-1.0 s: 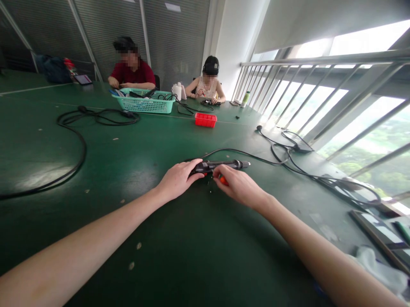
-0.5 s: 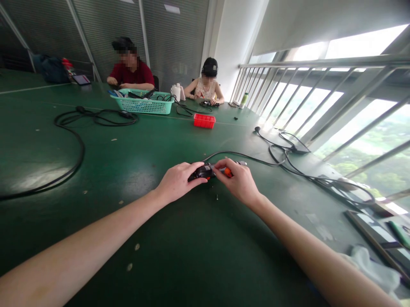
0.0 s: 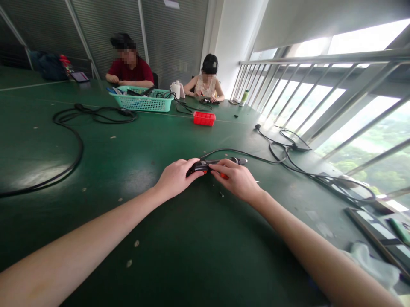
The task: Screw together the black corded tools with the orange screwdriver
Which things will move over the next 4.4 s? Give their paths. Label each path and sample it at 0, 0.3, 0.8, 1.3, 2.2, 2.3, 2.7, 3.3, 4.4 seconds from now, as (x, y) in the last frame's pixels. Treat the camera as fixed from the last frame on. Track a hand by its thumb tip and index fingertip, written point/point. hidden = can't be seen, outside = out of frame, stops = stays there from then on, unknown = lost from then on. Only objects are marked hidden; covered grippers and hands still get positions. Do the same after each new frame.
orange screwdriver: (225, 176) (232, 178) (231, 187) (225, 194) (221, 182) (221, 184) (222, 182) (223, 181) (225, 173)
black corded electric tool: (205, 166) (215, 165) (217, 166) (215, 167) (214, 167) (214, 168) (214, 168) (212, 167) (207, 172)
left hand: (202, 174)/(200, 162) (199, 173)/(200, 160) (199, 175)/(201, 162) (200, 178)/(200, 164) (202, 179)/(202, 166) (202, 179)/(202, 166) (202, 179)/(202, 166) (202, 179)/(202, 166) (203, 183)/(207, 169)
right hand: (215, 173)/(210, 168) (220, 187)/(226, 184) (227, 195)/(219, 193) (222, 200)/(220, 201) (218, 183)/(206, 177) (218, 183)/(206, 178) (218, 183)/(207, 177) (220, 182)/(209, 174) (215, 172)/(215, 171)

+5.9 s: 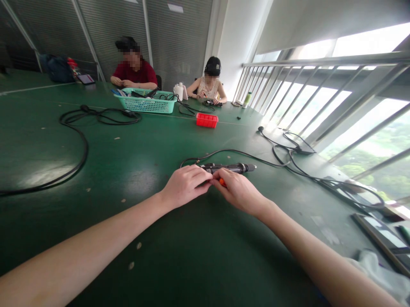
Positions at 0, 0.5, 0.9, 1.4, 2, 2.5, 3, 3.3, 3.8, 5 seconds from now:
orange screwdriver: (222, 182) (227, 173) (242, 163) (234, 172) (230, 173) (229, 172) (225, 174) (225, 174) (227, 173) (241, 160)
black corded electric tool: (218, 168) (213, 171) (216, 169) (211, 172) (209, 171) (209, 171) (210, 169) (209, 170) (210, 170) (217, 169)
left hand: (210, 182)/(213, 182) (200, 166)/(205, 161) (200, 165)/(198, 165) (199, 175)/(195, 174) (199, 176)/(196, 174) (200, 177)/(196, 174) (197, 177)/(197, 173) stops
right hand: (213, 182)/(215, 182) (220, 172)/(217, 170) (236, 164)/(234, 159) (221, 176)/(230, 166) (218, 178)/(225, 169) (217, 177)/(223, 168) (219, 178)/(218, 169) (219, 176)/(219, 171) (218, 178)/(226, 164) (231, 161)/(241, 152)

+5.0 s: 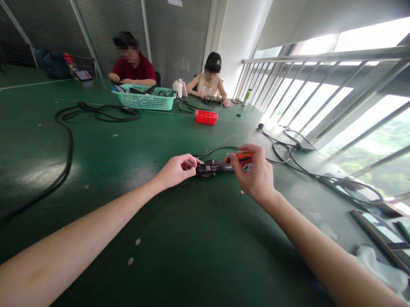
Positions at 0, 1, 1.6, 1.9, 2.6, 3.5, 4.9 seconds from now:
orange screwdriver: (240, 158) (239, 164) (242, 164) (230, 167) (224, 170) (248, 155) (227, 174)
left hand: (196, 172)/(195, 171) (196, 172)/(195, 170) (194, 172)/(195, 170) (195, 175)/(196, 172) (195, 175)/(196, 172) (203, 180)/(206, 166) (202, 179)/(206, 165)
right hand: (230, 158)/(240, 150) (231, 163)/(240, 158) (231, 165)/(240, 157) (220, 172)/(229, 163) (217, 176)/(221, 164) (238, 160)/(250, 150) (218, 178)/(224, 167)

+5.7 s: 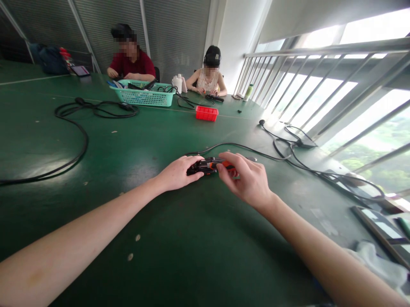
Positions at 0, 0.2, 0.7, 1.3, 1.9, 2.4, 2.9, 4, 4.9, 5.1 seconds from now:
orange screwdriver: (227, 166) (225, 166) (245, 159) (237, 157) (239, 158) (228, 167) (228, 169) (249, 155) (252, 162) (250, 165)
black corded electric tool: (211, 165) (209, 166) (216, 164) (214, 166) (215, 166) (210, 167) (211, 166) (221, 167) (219, 165) (218, 166)
right hand: (220, 171)/(220, 159) (220, 169)/(223, 155) (242, 155)/(244, 154) (228, 160)/(236, 148) (230, 160)/(241, 147) (219, 168)/(226, 162) (218, 170)/(225, 164) (238, 156)/(251, 148) (242, 162)/(253, 156) (240, 163)/(251, 157)

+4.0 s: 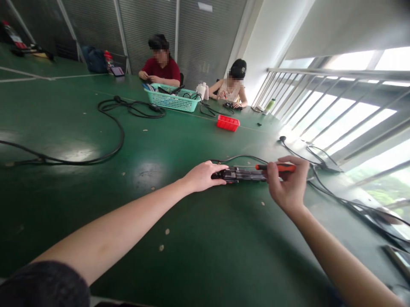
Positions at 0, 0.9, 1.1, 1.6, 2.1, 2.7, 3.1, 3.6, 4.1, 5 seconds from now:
orange screwdriver: (277, 168) (280, 175) (278, 178) (271, 178) (262, 184) (260, 185) (258, 185) (281, 180) (278, 180) (285, 178)
right hand: (265, 167)/(279, 162) (269, 174)/(281, 169) (268, 175)/(280, 170) (260, 180)/(270, 171) (252, 185)/(261, 179) (250, 185)/(259, 179) (248, 188)/(258, 179) (273, 179)/(282, 176) (267, 180)/(275, 176) (275, 173)/(283, 173)

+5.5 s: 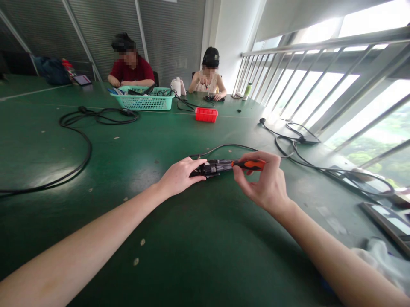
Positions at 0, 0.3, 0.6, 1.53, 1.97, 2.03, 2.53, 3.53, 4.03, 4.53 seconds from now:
orange screwdriver: (249, 165) (252, 163) (267, 164) (296, 159) (301, 162) (300, 162) (301, 161) (233, 175) (247, 169) (299, 156)
black corded electric tool: (220, 166) (222, 166) (223, 165) (306, 177) (301, 169) (302, 169) (305, 170) (325, 183) stops
black tool casing half: hidden hidden hidden hidden hidden hidden hidden (216, 173) (227, 160) (279, 162)
left hand: (204, 178)/(206, 162) (205, 179)/(206, 165) (204, 178)/(205, 166) (262, 259)/(341, 256) unknown
right hand: (238, 168)/(251, 156) (242, 167)/(253, 156) (253, 165)/(253, 161) (280, 163)/(292, 166) (288, 165)/(302, 168) (287, 165)/(301, 167) (289, 164)/(303, 164) (222, 177)/(220, 169) (235, 171)/(235, 162) (286, 155)/(294, 158)

